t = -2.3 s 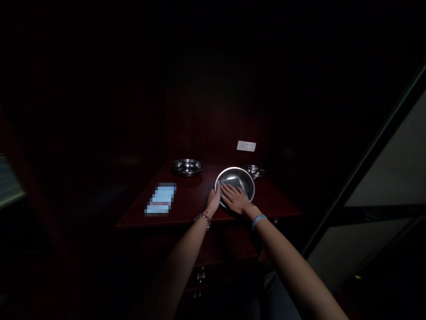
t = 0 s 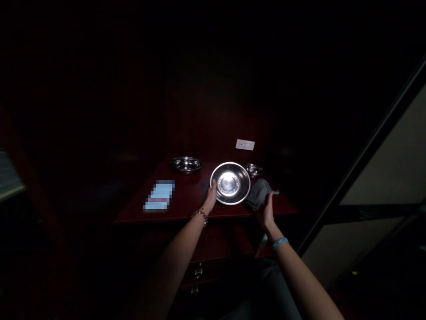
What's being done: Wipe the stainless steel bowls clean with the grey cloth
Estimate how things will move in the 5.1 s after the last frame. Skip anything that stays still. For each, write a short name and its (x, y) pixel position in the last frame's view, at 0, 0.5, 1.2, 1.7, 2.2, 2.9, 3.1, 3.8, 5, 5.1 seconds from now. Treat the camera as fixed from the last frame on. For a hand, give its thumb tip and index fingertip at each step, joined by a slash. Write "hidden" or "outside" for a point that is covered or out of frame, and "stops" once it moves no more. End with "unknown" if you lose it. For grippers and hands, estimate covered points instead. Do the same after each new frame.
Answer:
large stainless steel bowl: (230, 183) (230, 184) (231, 184) (234, 176) (225, 177) (234, 176) (233, 176) (234, 176) (236, 182) (235, 182)
grey cloth: (260, 195) (242, 190) (241, 192) (239, 190) (229, 193) (235, 191) (234, 192) (235, 191) (243, 194) (242, 195)
right hand: (271, 193)/(255, 187) (253, 189)/(243, 185) (241, 188)/(239, 192) (239, 185)/(236, 185) (232, 188)/(231, 183) (237, 187)/(236, 185) (237, 187)/(236, 185) (239, 187)/(239, 184) (244, 190)/(243, 188) (243, 190)/(243, 188)

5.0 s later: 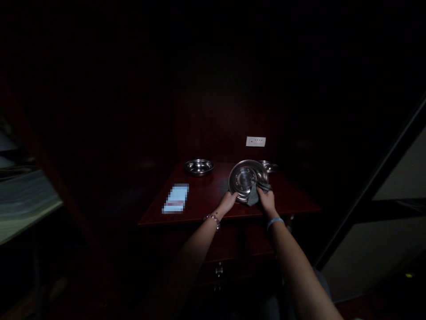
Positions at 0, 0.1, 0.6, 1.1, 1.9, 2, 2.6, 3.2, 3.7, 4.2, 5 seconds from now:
left hand: (239, 193)/(242, 192) (239, 192)/(242, 191) (240, 187)/(240, 188) (237, 188)/(238, 192) (237, 188)/(237, 183) stops

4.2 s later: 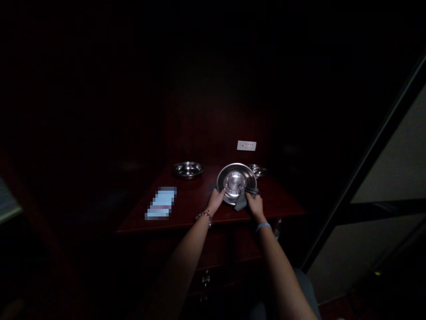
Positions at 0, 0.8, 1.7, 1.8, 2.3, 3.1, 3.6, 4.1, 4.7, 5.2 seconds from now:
left hand: (226, 189)/(227, 186) (230, 188)/(228, 185) (229, 187)/(228, 185) (229, 187)/(228, 185) (230, 188)/(229, 184) (237, 196)/(235, 187) (227, 191)/(224, 180) (237, 196)/(233, 185) (236, 196)/(233, 186) (227, 189)/(226, 184)

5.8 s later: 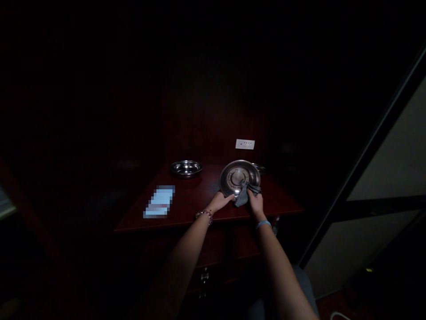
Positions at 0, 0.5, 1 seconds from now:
left hand: (235, 196)/(235, 191) (224, 182)/(225, 179) (235, 196)/(234, 193)

